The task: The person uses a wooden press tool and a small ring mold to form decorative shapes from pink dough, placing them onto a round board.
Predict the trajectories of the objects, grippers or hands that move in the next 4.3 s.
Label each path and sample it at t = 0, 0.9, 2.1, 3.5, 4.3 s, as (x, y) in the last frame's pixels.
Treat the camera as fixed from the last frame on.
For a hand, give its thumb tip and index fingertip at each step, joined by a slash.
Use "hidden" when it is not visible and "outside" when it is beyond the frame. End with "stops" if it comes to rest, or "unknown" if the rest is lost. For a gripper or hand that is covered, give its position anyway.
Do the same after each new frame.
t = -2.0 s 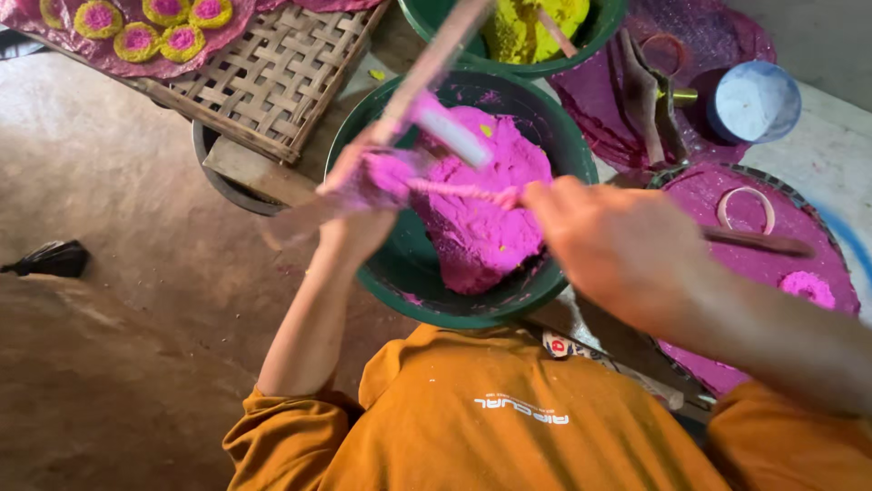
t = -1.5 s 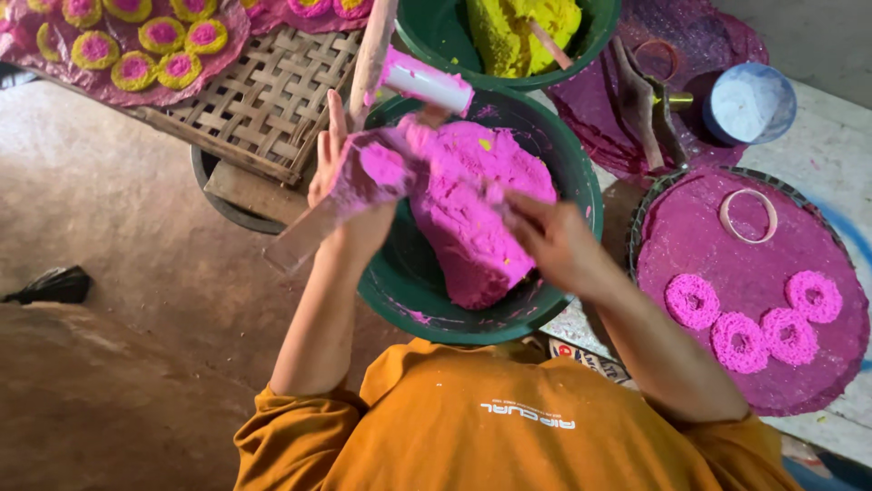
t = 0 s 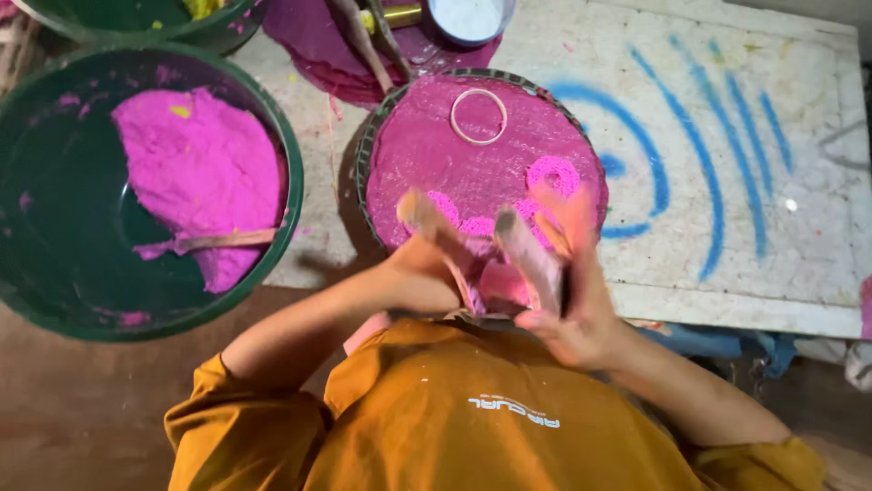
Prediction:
wooden press with brass tube: (493, 266) (616, 205) (487, 183) (455, 157) (511, 129)
left hand: (502, 311)/(525, 281) (437, 180)/(443, 141) (373, 98)/(396, 73) (355, 74)/(369, 73) (409, 164)/(407, 136)
right hand: (533, 312)/(578, 206) (573, 287)/(565, 246) (556, 201)/(525, 241) (496, 163)/(502, 221) (545, 177)/(522, 190)

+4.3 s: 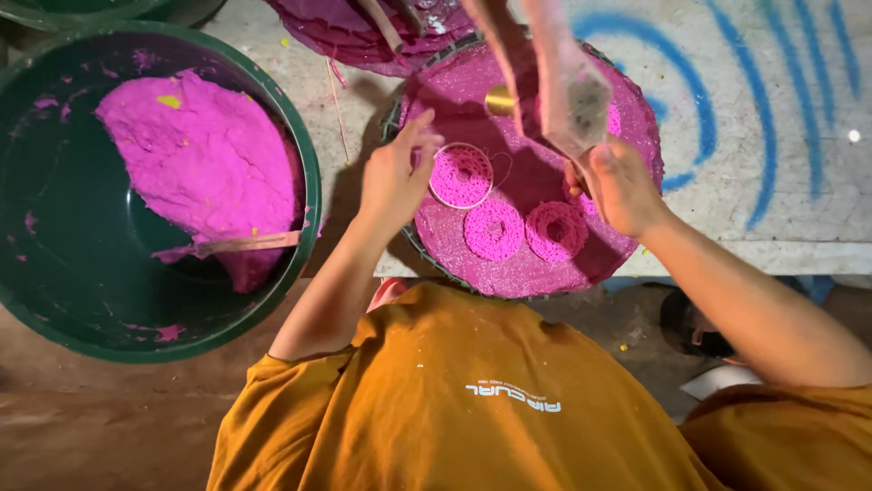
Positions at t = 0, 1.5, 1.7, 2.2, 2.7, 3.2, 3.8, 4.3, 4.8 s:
wooden press with brass tube: (556, 95) (729, 214) (716, 216) (745, 224) (737, 224) (734, 223) (734, 223) (730, 221) (711, 191)
white ring mold: (461, 176) (464, 184) (463, 185) (485, 155) (465, 172) (465, 173) (469, 176) (468, 180) (319, 154)
left hand: (436, 146)/(430, 112) (459, 225)/(456, 131) (463, 225)/(460, 134) (474, 200)/(482, 98) (467, 210)/(471, 146) (478, 200)/(487, 169) (478, 204)/(483, 159) (463, 218)/(457, 136) (348, 181)/(284, 99)
right hand: (603, 152)/(568, 163) (737, 287)/(670, 229) (729, 288)/(661, 229) (753, 300)/(688, 236) (742, 295)/(686, 230) (737, 298)/(682, 233) (737, 297)/(684, 231) (735, 295)/(686, 223) (727, 264)/(659, 215)

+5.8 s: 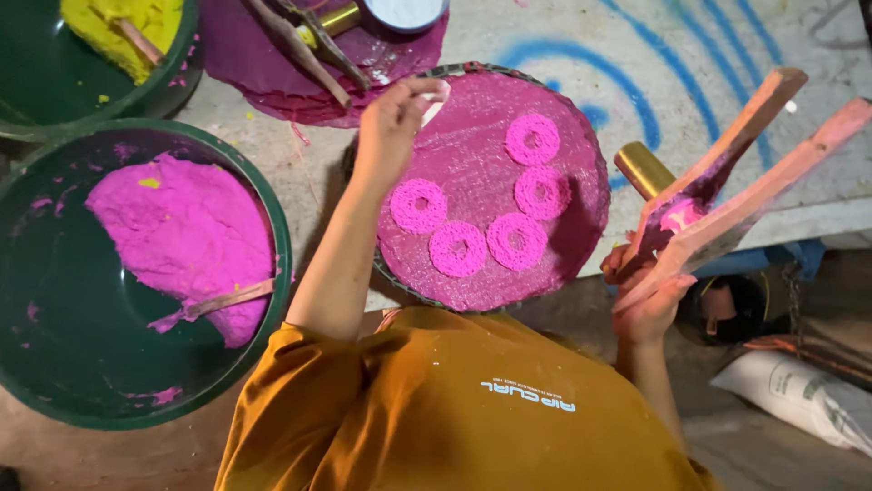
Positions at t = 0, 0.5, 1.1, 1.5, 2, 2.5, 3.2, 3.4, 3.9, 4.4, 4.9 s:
wooden press with brass tube: (684, 218) (698, 238) (710, 236) (701, 250) (699, 284) (689, 214) (527, 205) (517, 178) (489, 170) (481, 155) (536, 130)
white ring mold: (431, 105) (462, 146) (448, 112) (288, 2) (245, 40) stops
orange ring mold: hidden hidden hidden outside outside (489, 162) (475, 207) stops
left hand: (423, 111)/(433, 94) (477, 186)/(474, 153) (447, 133)/(441, 127) (311, 10)/outside (342, 8)/outside (476, 180)/(481, 162) (405, 135)/(468, 94) (387, 105)/(426, 115) (382, 119)/(408, 129) (376, 97)/(399, 112) (432, 105)/(470, 100)
right hand: (696, 288)/(642, 228) (712, 312)/(656, 255) (726, 304)/(667, 249) (698, 319)/(654, 268) (696, 341)/(665, 299) (707, 279)/(645, 233) (601, 214)/(563, 247) (571, 173)/(579, 230) (534, 174)/(552, 210) (524, 172)/(538, 195) (596, 150)/(598, 183)

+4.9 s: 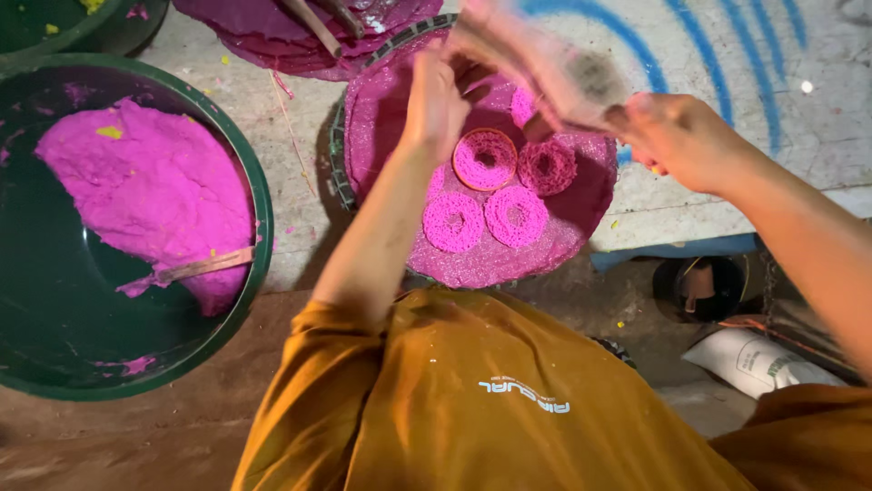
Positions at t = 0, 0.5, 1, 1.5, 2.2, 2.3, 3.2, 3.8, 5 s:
wooden press with brass tube: (561, 79) (732, 139) (559, 349) (408, 469) outside outside outside outside (18, 270)
wooden spatula: (198, 267) (198, 267) (198, 267) (198, 267) (193, 277) (196, 262) (263, 276) (226, 276) (32, 203)
orange ring mold: (485, 160) (484, 125) (460, 74) stops
left hand: (444, 43)/(488, 42) (493, 163)/(479, 76) (556, 352)/(596, 313) (371, 458)/(379, 411) outside outside outside outside (77, 287)/(12, 241)
right hand: (631, 103)/(624, 146) (795, 205)/(684, 214) (657, 380)/(677, 298) (498, 484)/(505, 429) (208, 294)/(162, 254) (209, 272)/(171, 259) (268, 285)/(221, 294) (232, 297)/(199, 291) (32, 268)/(24, 255)

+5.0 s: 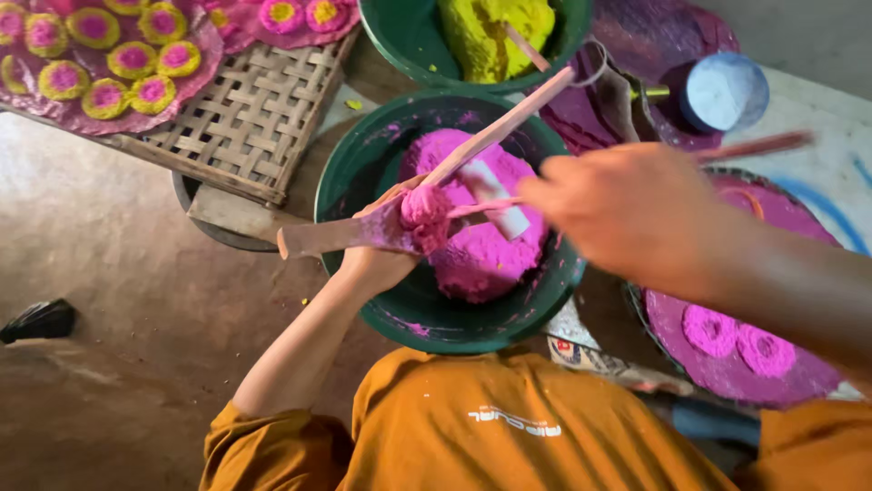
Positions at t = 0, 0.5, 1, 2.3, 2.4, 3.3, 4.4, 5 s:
wooden press with brass tube: (420, 202) (422, 191) (403, 186) (395, 119) (369, 91) (802, 377) outside outside
wooden spatula: (599, 180) (577, 199) (587, 178) (478, 202) (471, 221) (510, 280) stops
orange ring mold: (740, 205) (740, 205) (740, 205) (740, 205) (740, 205) (740, 205) (740, 205) (720, 269)
left hand: (448, 233)/(429, 182) (435, 219)/(423, 154) (405, 200)/(392, 136) (414, 133)/(381, 75) (396, 126)/(345, 66) (792, 400)/(804, 372) (625, 266)/(616, 238) (712, 300)/(705, 226)
right hand: (563, 217)/(546, 205) (550, 233)/(535, 207) (588, 209)/(552, 182) (485, 217)/(475, 184) (491, 244)/(477, 215) (852, 419)/outside outside outside

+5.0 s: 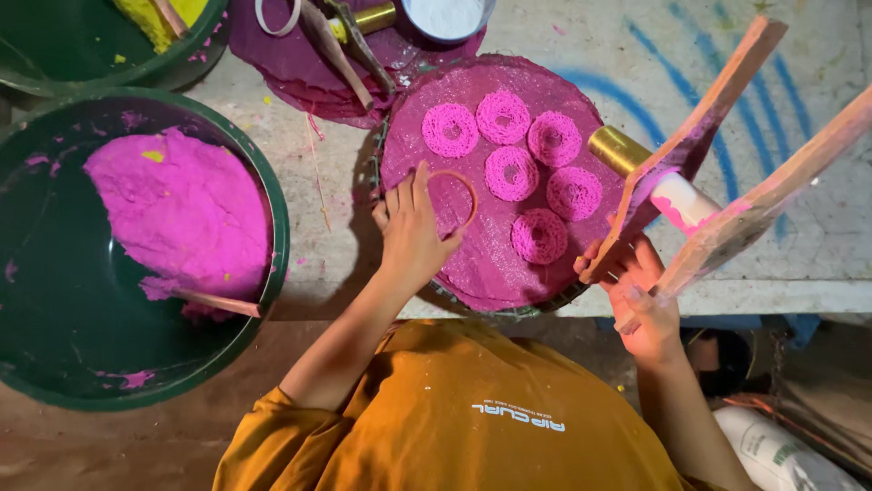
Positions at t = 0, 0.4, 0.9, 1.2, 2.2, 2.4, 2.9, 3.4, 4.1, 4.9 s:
wooden press with brass tube: (679, 200) (661, 199) (490, 210) (493, 161) (466, 143) (450, 148) (581, 166) (660, 219) (687, 232) (675, 239)
orange ring mold: (447, 202) (451, 183) (434, 188) (434, 188) (434, 188) (434, 188) (434, 188) (455, 189) (457, 191) (463, 243)
left hand: (463, 232)/(417, 161) (465, 219)/(420, 144) (363, 133)/(419, 59) (369, 114)/(389, 56) (362, 59)/(379, 50) (341, 65)/(357, 55) (456, 173)/(424, 118) (466, 224)/(435, 156) (465, 170)/(469, 170) (472, 280)/(441, 204)
right hand: (631, 290)/(613, 221) (614, 283)/(596, 233) (576, 221)/(517, 259) (564, 161)/(536, 215) (514, 159)/(525, 212) (498, 169)/(500, 216) (654, 204)/(589, 231) (719, 287)/(614, 256) (727, 308)/(628, 258) (714, 315)/(629, 266)

